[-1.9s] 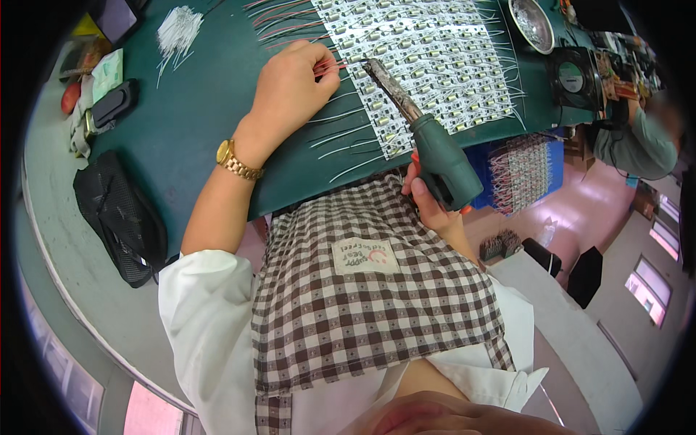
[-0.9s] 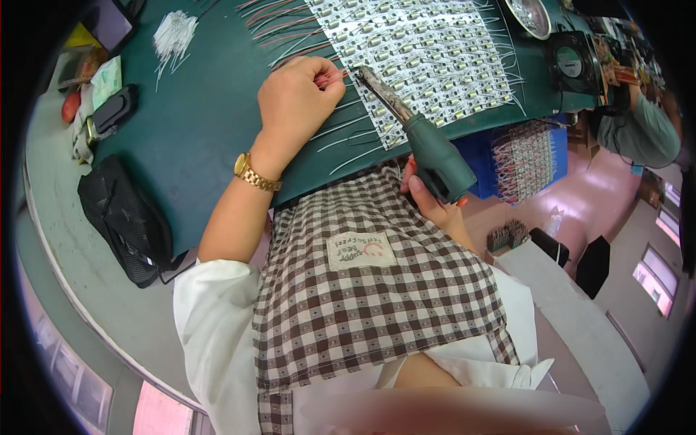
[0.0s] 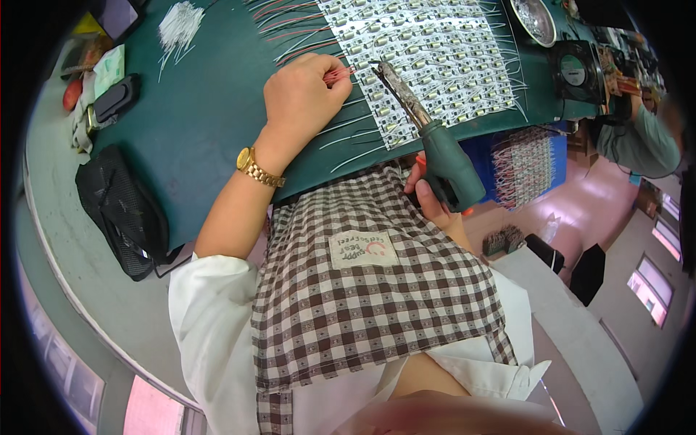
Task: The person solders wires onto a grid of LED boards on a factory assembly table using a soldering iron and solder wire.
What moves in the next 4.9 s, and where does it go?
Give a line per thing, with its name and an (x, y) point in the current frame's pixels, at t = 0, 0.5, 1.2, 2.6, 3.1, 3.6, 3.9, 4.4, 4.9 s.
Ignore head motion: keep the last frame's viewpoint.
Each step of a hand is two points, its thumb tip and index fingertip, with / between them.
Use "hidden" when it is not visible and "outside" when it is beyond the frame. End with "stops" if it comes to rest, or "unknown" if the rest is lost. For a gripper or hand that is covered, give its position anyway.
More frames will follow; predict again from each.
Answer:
green soldering gun: (444, 152) (451, 158) (436, 167) (431, 165) (452, 167) (449, 168) (447, 172) (445, 174) (436, 182)
small bunch of red wires: (334, 76) (322, 71) (341, 90) (344, 89) (342, 90) (348, 92) (352, 94) (345, 110) (336, 116)
left hand: (342, 75)/(337, 71) (331, 63)/(326, 62) (347, 89)/(344, 86) (348, 90)/(345, 86) (346, 89)/(343, 85) (338, 83)/(334, 81) (356, 95)/(351, 93) (351, 109)/(351, 107) (345, 112)/(339, 113)
right hand: (415, 186)/(417, 151) (422, 190)/(424, 154) (412, 199)/(416, 184) (409, 196)/(414, 178) (419, 193)/(422, 181) (414, 193)/(419, 180) (417, 195)/(424, 176) (415, 197)/(417, 183) (411, 207)/(416, 189)

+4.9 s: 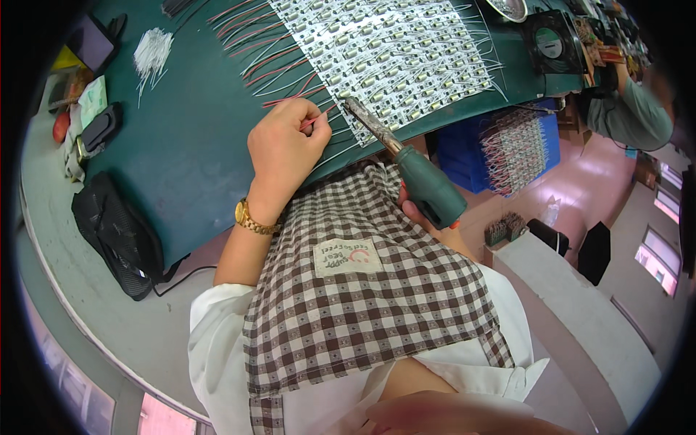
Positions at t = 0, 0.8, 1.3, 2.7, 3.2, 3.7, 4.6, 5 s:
green soldering gun: (422, 177) (415, 181) (436, 183) (437, 187) (433, 188) (435, 190) (455, 196) (454, 175)
small bunch of red wires: (311, 123) (312, 120) (311, 120) (320, 129) (320, 129) (321, 131) (264, 130) hidden
left hand: (320, 118)/(314, 119) (322, 115)/(315, 120) (321, 116)/(314, 118) (328, 126)/(327, 122) (328, 125)/(327, 123) (328, 125)/(326, 125) (273, 118)/(269, 117) (362, 124)/(362, 119)
right hand: (399, 206)/(402, 187) (396, 208)/(400, 184) (414, 202)/(412, 190) (414, 218)/(416, 197) (409, 217)/(412, 202) (413, 211)/(407, 201) (434, 188)/(423, 190) (421, 199)/(427, 165)

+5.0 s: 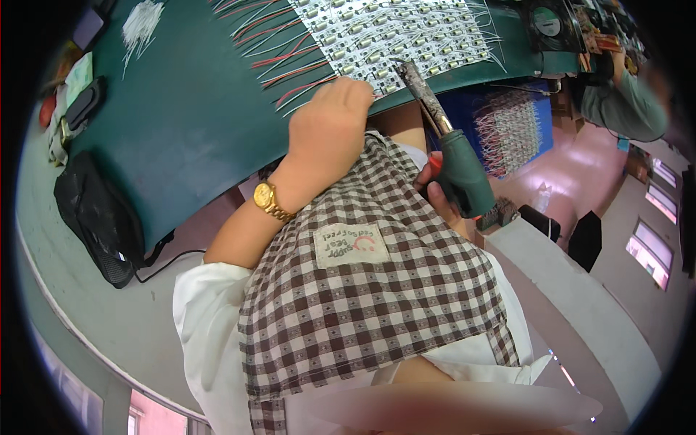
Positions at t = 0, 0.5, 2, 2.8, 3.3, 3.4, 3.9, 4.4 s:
green soldering gun: (461, 161) (471, 162) (436, 182) (463, 188) (455, 193) (451, 190) (444, 190) (455, 198)
left hand: (365, 105)/(366, 99) (350, 106)/(346, 105) (345, 105)/(341, 111) (346, 109)/(342, 111) (353, 116)/(353, 115) (349, 114)/(349, 115) unknown
right hand: (426, 185)/(433, 150) (438, 185)/(443, 149) (421, 205)/(421, 185) (437, 203)/(440, 182) (419, 206)/(422, 203) (419, 210)/(421, 200) (421, 212)/(419, 203) (423, 210)/(426, 198)

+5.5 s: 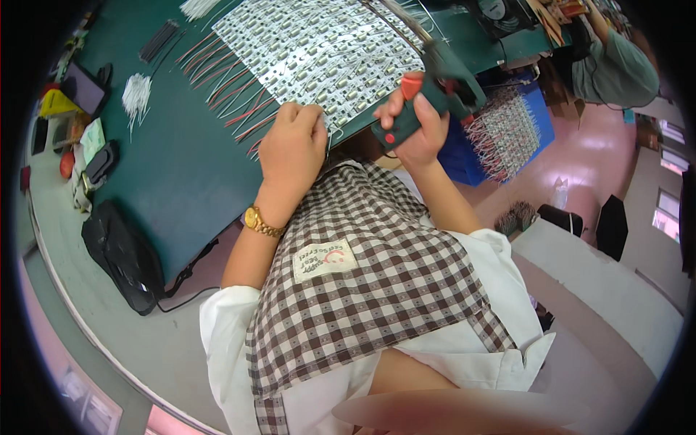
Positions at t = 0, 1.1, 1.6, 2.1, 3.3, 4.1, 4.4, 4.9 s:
green soldering gun: (444, 74) (426, 49) (427, 51) hidden (430, 57) (309, 89) (201, 141) (259, 110)
length of silver solder wire: hidden hidden hidden hidden hidden (449, 29) (449, 29) (432, 9)
left hand: (324, 123)/(321, 114) (283, 149)/(289, 131) (307, 158)/(309, 154) (330, 171)/(337, 151) (315, 196)/(315, 138) (328, 167)/(326, 139) (266, 167)/(251, 125) (316, 156)/(309, 116)
right hand: (422, 97)/(406, 76) (403, 79)/(387, 59) (404, 79)/(387, 59) unknown

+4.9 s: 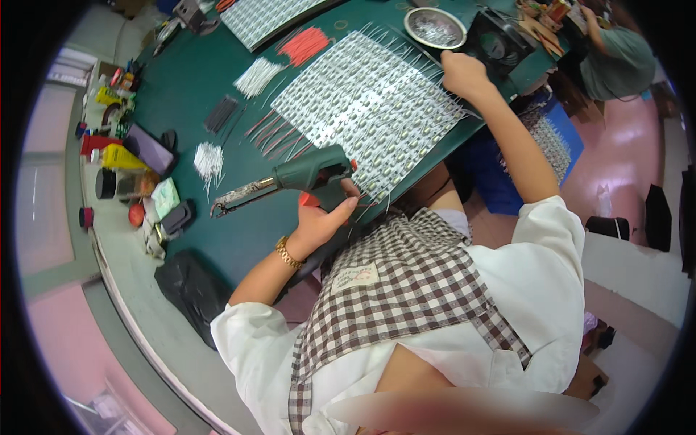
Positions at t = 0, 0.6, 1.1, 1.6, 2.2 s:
green soldering gun: (307, 173) (303, 149) (307, 143) (315, 182) (326, 195)
length of silver solder wire: (430, 57) (440, 63) (430, 194) (406, 199) (399, 195)
left hand: (355, 205)/(346, 174) (333, 182)/(330, 168) (345, 180)/(340, 167) (345, 224)/(352, 193) (349, 232)/(356, 206)
right hand: (450, 71)/(449, 67) (472, 98)/(469, 91) (451, 227)/(445, 209) (442, 234)/(428, 214) (428, 230)/(417, 210)

